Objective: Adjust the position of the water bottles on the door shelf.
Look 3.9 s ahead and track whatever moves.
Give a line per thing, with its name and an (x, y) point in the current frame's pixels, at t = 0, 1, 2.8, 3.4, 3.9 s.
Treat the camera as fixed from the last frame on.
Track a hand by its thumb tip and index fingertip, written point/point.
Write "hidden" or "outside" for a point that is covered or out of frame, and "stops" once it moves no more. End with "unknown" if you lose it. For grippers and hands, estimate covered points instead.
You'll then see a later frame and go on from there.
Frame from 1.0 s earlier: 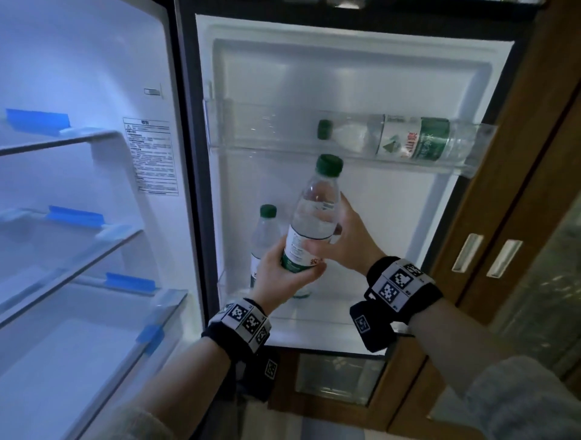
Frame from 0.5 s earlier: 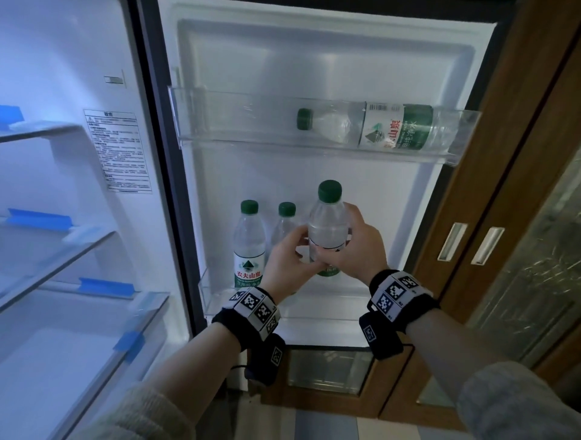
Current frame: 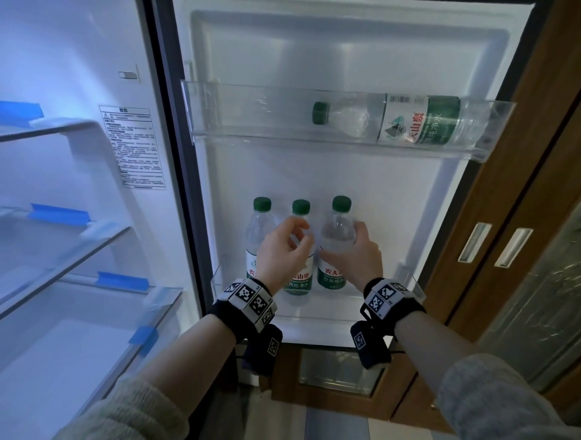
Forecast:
green-capped water bottle: (399, 120) (399, 120) (393, 120) outside outside
left hand: (311, 232)/(311, 229) (309, 229)/(313, 225) (340, 77)/(323, 111) (349, 81)/(333, 86) (379, 85)/(323, 31)
right hand: (319, 246)/(342, 227) (316, 245)/(345, 221) (367, 119)/(383, 110) (353, 1)/outside outside

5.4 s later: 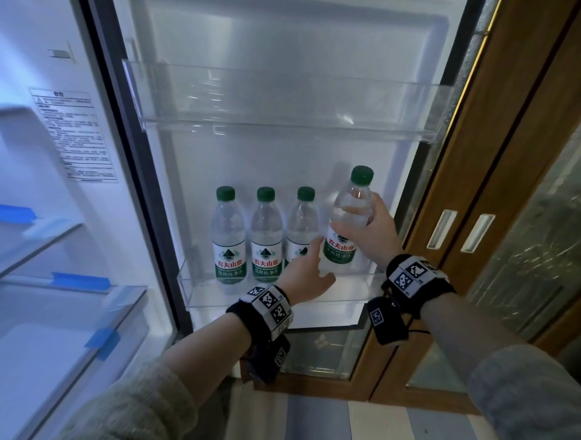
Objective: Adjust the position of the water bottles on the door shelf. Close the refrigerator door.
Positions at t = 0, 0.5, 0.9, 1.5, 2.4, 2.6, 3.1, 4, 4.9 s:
green-capped water bottle: (349, 220) (337, 238) (335, 241) (336, 243) (336, 277) (336, 277) (336, 277) hidden hidden
refrigerator door: (290, 159) (290, 159) (290, 159) (290, 159) (310, 190) (345, 206) (394, 303) hidden outside
left hand: (333, 273)/(322, 235) (333, 282)/(319, 231) (329, 281)/(318, 233) (329, 285)/(320, 240) (367, 333)/(362, 324) (396, 358)/(374, 350) outside outside unknown
right hand: (333, 222)/(350, 195) (321, 238)/(334, 221) (318, 275)/(325, 254) (321, 276)/(327, 256) (346, 294)/(351, 287) (362, 308)/(360, 304) outside/(341, 439) unknown

